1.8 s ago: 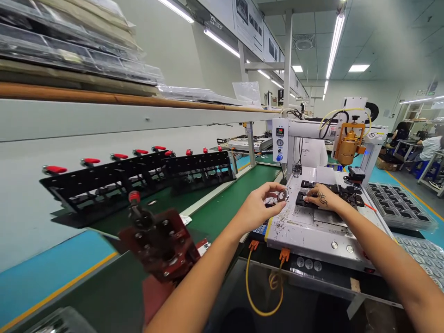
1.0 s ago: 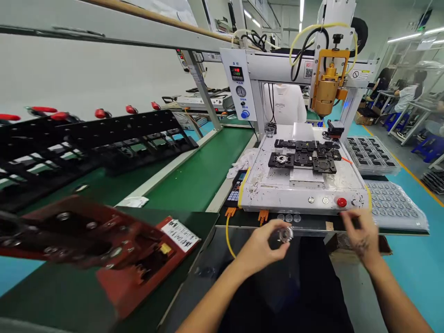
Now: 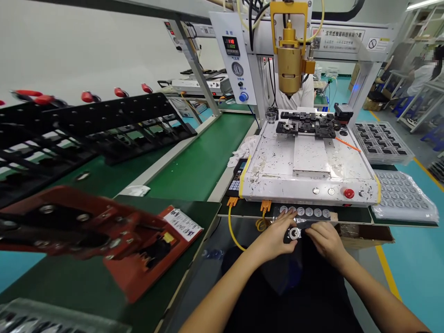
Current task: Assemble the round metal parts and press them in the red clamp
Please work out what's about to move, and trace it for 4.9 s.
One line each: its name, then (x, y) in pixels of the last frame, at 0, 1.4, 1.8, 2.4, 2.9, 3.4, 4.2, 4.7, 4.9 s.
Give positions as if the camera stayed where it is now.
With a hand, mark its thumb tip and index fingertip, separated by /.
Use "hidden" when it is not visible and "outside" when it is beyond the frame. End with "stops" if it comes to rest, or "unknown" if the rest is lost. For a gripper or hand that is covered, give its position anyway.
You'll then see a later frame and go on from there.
round metal watch case: (294, 233) (292, 243) (292, 248) (294, 250) (292, 248) (281, 240) (262, 248) (164, 245) (161, 249)
silver case-back disc: hidden (311, 243) (301, 246) (294, 252) (291, 248) (279, 242) (259, 253) (159, 250) hidden
left hand: (293, 241)/(298, 229) (285, 244)/(292, 229) (286, 249)/(292, 233) (289, 253)/(295, 234) (290, 256)/(293, 233) (278, 247)/(279, 246) (244, 260)/(244, 257) outside outside
right hand: (311, 232)/(304, 231) (313, 238)/(318, 247) (304, 241)/(309, 250) (297, 245)/(304, 255) (295, 250)/(294, 247) (281, 242)/(283, 240) (268, 258)/(251, 246) (161, 260)/(156, 249) unknown

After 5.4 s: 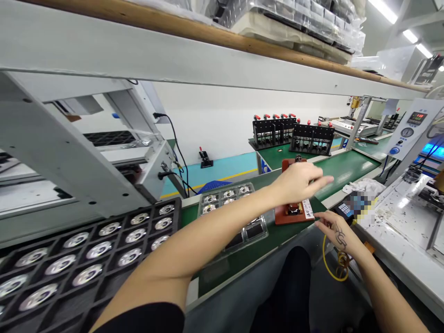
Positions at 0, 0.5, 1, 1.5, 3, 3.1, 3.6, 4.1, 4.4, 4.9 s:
round metal watch case: hidden hidden hidden hidden (442, 205) outside (422, 190) (397, 248) (402, 299) (386, 295)
round metal watch case: (210, 250) (210, 250) (258, 233) (387, 270) outside outside (419, 210) (440, 197) stops
left hand: (333, 177)/(313, 188) (236, 239)/(232, 242) (259, 239)/(260, 240) (391, 272)/(393, 276) (430, 211)/(431, 203) (439, 202)/(439, 193) (407, 198)/(410, 185) (381, 252)/(383, 239) (387, 304)/(398, 293) (372, 304)/(386, 298)
right hand: (314, 220)/(310, 217) (344, 267)/(338, 255) (359, 274)/(343, 270) (384, 285)/(381, 258) outside outside (417, 208)/(419, 212) outside outside (396, 297)/(392, 286)

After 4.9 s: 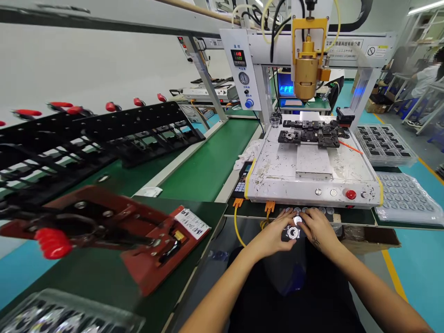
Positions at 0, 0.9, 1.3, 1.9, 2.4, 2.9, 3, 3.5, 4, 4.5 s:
round metal watch case: (293, 232) (295, 223) (284, 240) (283, 248) (284, 251) (286, 250) (286, 248) (277, 243) (265, 250) (235, 237)
silver case-back disc: hidden (326, 222) (298, 238) (282, 249) (273, 255) (275, 252) (276, 249) (261, 250) (238, 266) (167, 291)
red toggle clamp lever: (53, 243) (53, 243) (53, 243) (53, 243) (53, 243) (53, 243) (53, 243) (53, 243) (53, 243) (63, 270)
left hand: (293, 244)/(297, 231) (297, 229)/(297, 220) (291, 248)/(285, 232) (280, 250)/(287, 235) (282, 252)/(289, 236) (288, 254)/(291, 237) (288, 255)/(290, 237) (277, 249)/(274, 240) (265, 251)/(264, 254) (86, 258)/(99, 273)
right hand: (302, 222)/(299, 217) (327, 221)/(325, 217) (305, 232)/(309, 235) (296, 241)/(303, 250) (290, 245)/(296, 254) (291, 246)/(298, 253) (292, 247)/(302, 253) (279, 240)/(282, 243) (266, 255)/(268, 242) (244, 244)/(234, 229)

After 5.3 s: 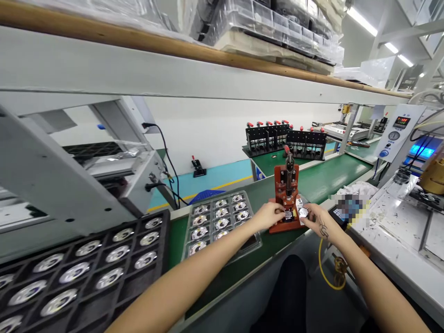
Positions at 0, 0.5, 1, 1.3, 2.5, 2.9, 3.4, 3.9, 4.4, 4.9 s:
round metal watch case: (289, 215) (270, 216) (231, 219) (256, 226) (284, 244) (213, 250) (108, 288) hidden hidden hidden
round metal watch case: (303, 213) (290, 212) (288, 217) (288, 217) (288, 217) (288, 217) (288, 217) (288, 217) (288, 217) hidden
round metal watch case: (241, 216) (241, 216) (241, 216) (241, 216) (241, 216) (241, 216) (241, 216) (241, 216) (337, 243) outside
silver case-back disc: (289, 215) (270, 216) (231, 219) (256, 226) (284, 244) (213, 250) hidden hidden hidden hidden
silver case-back disc: (303, 213) (289, 211) (283, 214) (283, 214) hidden hidden hidden hidden hidden hidden
red toggle clamp lever: (287, 150) (287, 150) (287, 150) (290, 145) (294, 183) stops
left hand: (285, 216)/(284, 217) (273, 222)/(272, 217) (236, 225)/(238, 214) (252, 234)/(259, 221) (279, 255)/(288, 238) (214, 259)/(213, 255) (152, 279)/(148, 291) (243, 234)/(245, 226) (339, 244)/(341, 251) (422, 238)/(433, 224)
right hand: (303, 219)/(302, 210) (290, 217)/(289, 213) unknown

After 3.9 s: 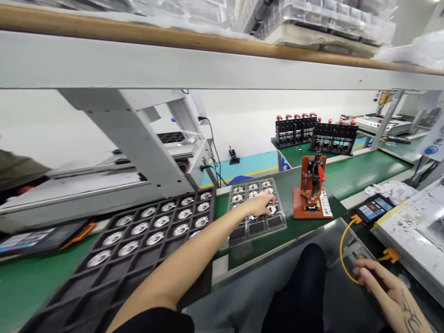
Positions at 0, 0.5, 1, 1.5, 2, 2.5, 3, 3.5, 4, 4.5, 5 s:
round metal watch case: hidden outside outside outside outside (436, 226) (412, 308) (397, 289) (391, 290) (400, 291) (410, 304)
round metal watch case: (271, 209) (394, 239) outside outside outside outside stops
left hand: (272, 213)/(274, 207) (366, 235)/(368, 242) outside outside outside (439, 239)/(442, 224) (404, 313)/(420, 307) (391, 299)/(399, 290) (386, 299)/(392, 291) (402, 304)/(404, 289) (417, 307)/(407, 289)
right hand: (360, 272)/(355, 266) (378, 252)/(371, 228) outside outside outside outside outside (404, 286)/(399, 278) (411, 326)/(401, 316) outside outside/(434, 321)

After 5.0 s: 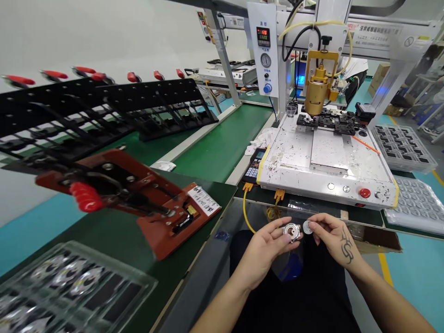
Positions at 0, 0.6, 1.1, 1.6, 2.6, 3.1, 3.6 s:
round metal watch case: (293, 232) (291, 239) (292, 242) (292, 243) (285, 235) (283, 241) (272, 243)
silver case-back disc: (307, 227) (307, 239) (294, 244) (293, 244) (285, 235) (283, 240) (273, 242)
left hand: (293, 235)/(292, 219) (287, 239)/(294, 225) (291, 244)/(296, 226) (293, 244)/(299, 228) (285, 239)/(285, 236) (286, 244)/(284, 243) (271, 241)/(270, 237)
right hand: (309, 222)/(308, 224) (308, 232)/(314, 242) (297, 238)/(304, 245) (296, 238)/(304, 246) (287, 233)/(287, 230) (285, 240)/(286, 238) (281, 250)/(265, 235)

